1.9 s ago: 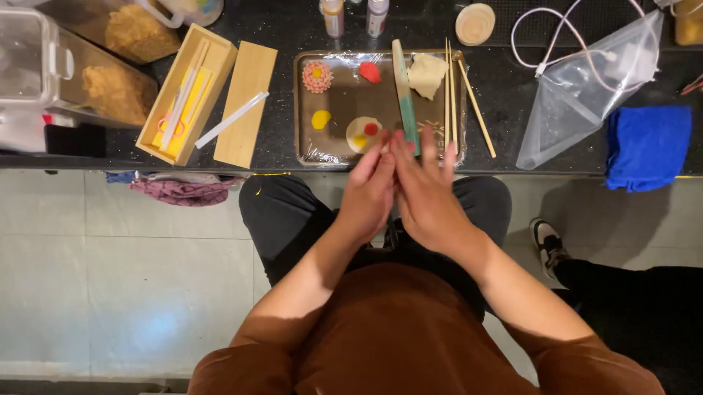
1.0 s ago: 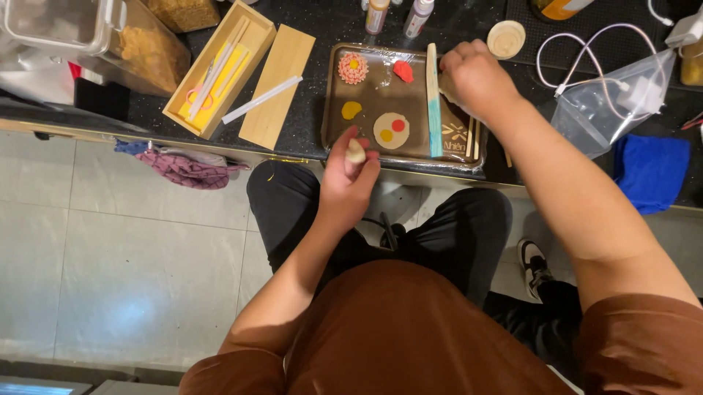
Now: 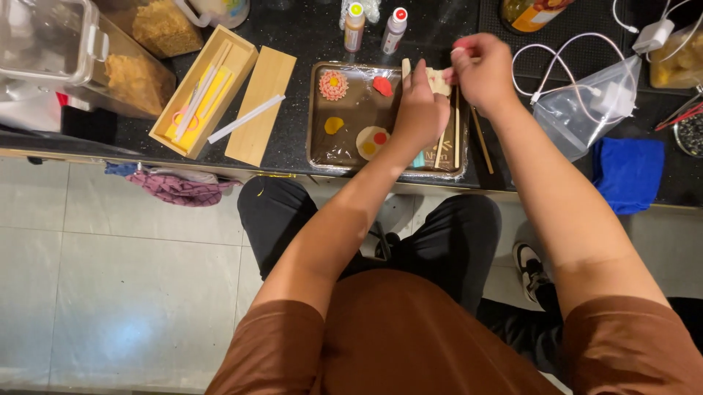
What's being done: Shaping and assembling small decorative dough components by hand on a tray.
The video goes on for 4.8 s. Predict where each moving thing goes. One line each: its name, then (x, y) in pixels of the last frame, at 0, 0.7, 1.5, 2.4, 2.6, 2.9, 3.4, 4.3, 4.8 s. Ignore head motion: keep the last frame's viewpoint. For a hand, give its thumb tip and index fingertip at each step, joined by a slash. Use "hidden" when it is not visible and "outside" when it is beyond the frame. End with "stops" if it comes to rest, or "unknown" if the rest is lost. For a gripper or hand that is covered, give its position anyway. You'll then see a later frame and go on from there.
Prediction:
small cream dough ball: (419, 91) (397, 114) (360, 185) (373, 177) (384, 180) (407, 176) (386, 173) (392, 170) (403, 179)
flat teal and cream shaping tool: (406, 72) (406, 72) (410, 104) (517, 118) (500, 117) (498, 128) stops
left hand: (437, 94)/(419, 61) (383, 101)/(401, 94) (349, 179)/(360, 164) (370, 178)/(374, 154) (378, 181)/(391, 162) (403, 179)/(409, 154) (390, 178)/(391, 151) (391, 180)/(389, 155) (402, 185)/(397, 163)
right hand: (457, 48)/(456, 47) (414, 135)/(410, 97) (402, 141)/(421, 122) (524, 138)/(525, 132) (510, 135)/(524, 123) (412, 178)/(415, 167) (407, 186)/(398, 174) (403, 176)/(401, 149) (416, 179)/(421, 149)

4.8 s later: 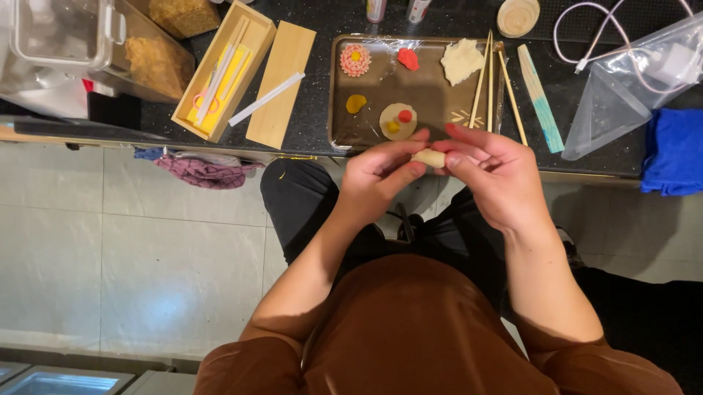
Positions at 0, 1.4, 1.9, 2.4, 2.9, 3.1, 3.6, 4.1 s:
small cream dough ball: (429, 158) (441, 146) (438, 157) (438, 149) (421, 159) (426, 157) (432, 156) (420, 161)
left hand: (429, 165)/(424, 141) (439, 138)/(438, 128) (442, 161)/(434, 144) (427, 165)/(427, 138) (420, 154)/(420, 139) (420, 154)/(425, 138) (431, 174)/(412, 142) (418, 158)/(420, 141)
right hand: (444, 159)/(450, 125) (438, 160)/(452, 142) (448, 161)/(444, 151) (442, 154)/(451, 135) (432, 175)/(441, 150) (428, 172)/(439, 145) (440, 158)/(435, 147) (429, 166)/(439, 143)

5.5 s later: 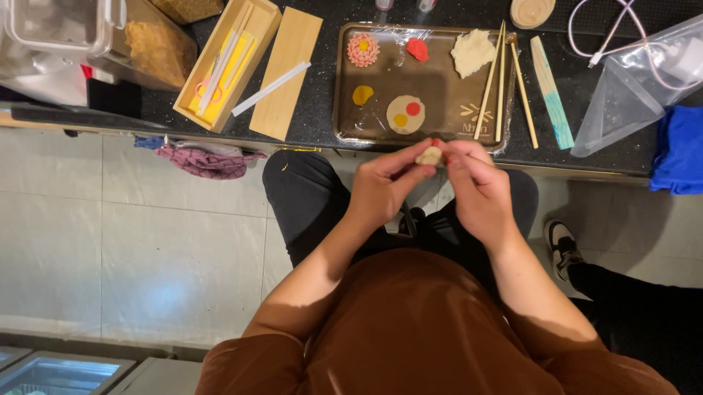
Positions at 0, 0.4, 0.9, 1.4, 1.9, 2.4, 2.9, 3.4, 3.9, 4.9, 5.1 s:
small cream dough ball: (429, 156) (435, 147) (433, 155) (429, 145) (435, 170) (390, 167) hidden hidden hidden hidden hidden
left hand: (431, 169)/(426, 138) (424, 170)/(427, 126) (428, 151)/(429, 135) (425, 155)/(424, 136) (426, 159)/(416, 122) (370, 130)/(406, 117) (327, 219)/(337, 113) (331, 146)/(387, 96) (348, 195)/(365, 130) (344, 151)/(363, 81) (382, 125)/(424, 103)
right hand: (446, 156)/(435, 151) (439, 150)/(445, 134) (442, 169)/(454, 145) (438, 155)/(434, 130) (420, 174)/(427, 146) (402, 204)/(405, 147) (344, 204)/(350, 118) (369, 255)/(405, 167) (389, 191)/(379, 127) (352, 247)/(308, 209) (358, 167)/(348, 98)

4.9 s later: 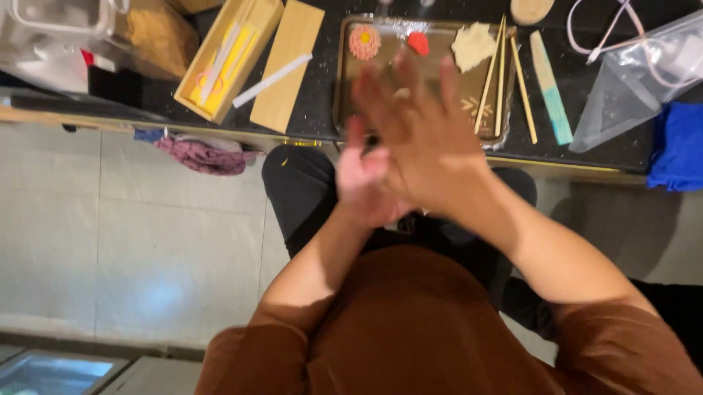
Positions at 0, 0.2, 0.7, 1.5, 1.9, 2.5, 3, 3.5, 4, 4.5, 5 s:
small cream dough ball: hidden hidden (393, 164) (401, 166) (461, 154) (456, 148) (465, 126) (467, 118) (470, 126) (458, 130) (431, 139)
cream dough wrapper with red and yellow dots: (406, 109) (406, 109) (406, 109) (406, 109) (406, 109) (412, 107) (435, 109) (463, 111) (469, 121) (460, 127) (432, 138)
left hand: (351, 142)/(369, 75) (388, 119)/(429, 98) (386, 119)/(424, 100) (344, 121)/(386, 100) (412, 120)/(394, 84) (418, 109)/(407, 101) (436, 100)/(439, 93) (476, 116)/(474, 103) (488, 131)/(483, 100) (456, 133)/(452, 109) (432, 140)/(436, 107)
right hand: (359, 233)/(315, 195) (365, 155)/(357, 87) (404, 142)/(384, 77) (401, 174)/(383, 141) (456, 161)/(463, 137) (448, 159)/(454, 135) (454, 138)/(479, 113) (466, 130)/(478, 109) (486, 137)/(498, 101) (470, 144)/(480, 111) (448, 152)/(451, 128)

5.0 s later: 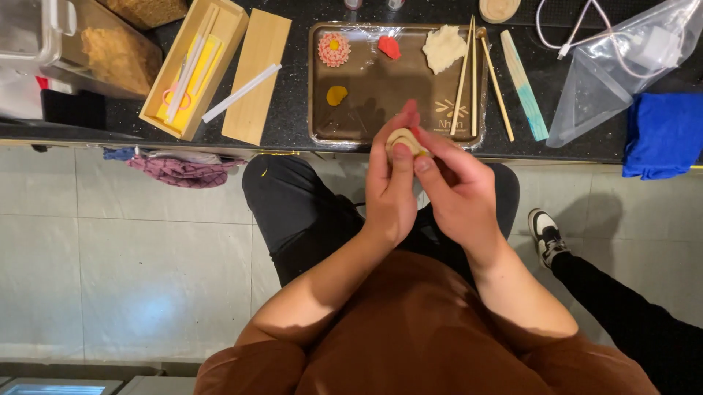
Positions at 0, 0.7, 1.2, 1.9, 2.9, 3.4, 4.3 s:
cream dough wrapper with red and yellow dots: (405, 143) (410, 159) (422, 157) (425, 151) (417, 162) (410, 152) (428, 149)
left hand: (404, 147)/(406, 112) (370, 119)/(428, 113) (393, 121)/(439, 112) (378, 125)/(416, 98) (404, 130)/(445, 125) (376, 119)/(431, 103) (404, 115)/(411, 86)
right hand: (421, 158)/(422, 133) (411, 169)/(420, 138) (410, 167)/(423, 143) (424, 158)/(430, 127) (420, 171)/(428, 160) (416, 165)/(409, 145) (431, 159)/(434, 132)

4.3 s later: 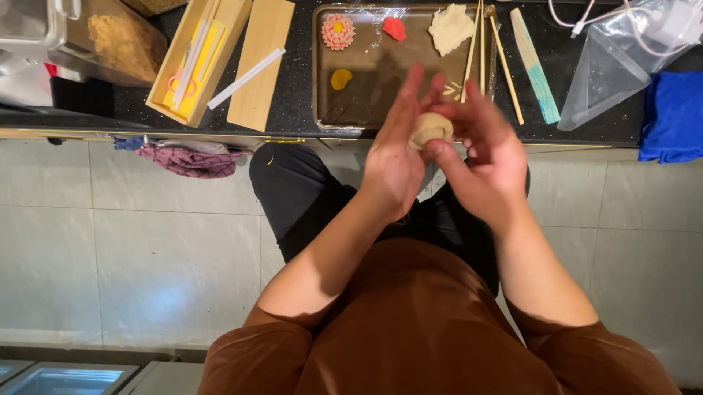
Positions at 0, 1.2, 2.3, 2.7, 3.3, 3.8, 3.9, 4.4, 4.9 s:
cream dough wrapper with red and yellow dots: (431, 131) (421, 141) (409, 187) (405, 187) (409, 196) (401, 192) (409, 192) (413, 192) (434, 243)
left hand: (405, 96)/(413, 68) (397, 104)/(437, 98) (389, 149)/(432, 143) (374, 148)/(424, 141) (376, 160)/(426, 149) (366, 150)/(416, 146) (372, 151)/(421, 142) (396, 155)/(424, 148) (382, 231)/(434, 164)
right hand: (434, 141)/(436, 112) (421, 157)/(413, 139) (417, 197)/(417, 182) (406, 198)/(411, 180) (412, 208)/(414, 190) (409, 213)/(415, 187) (410, 207)/(421, 183) (416, 213)/(420, 196) (427, 240)/(465, 226)

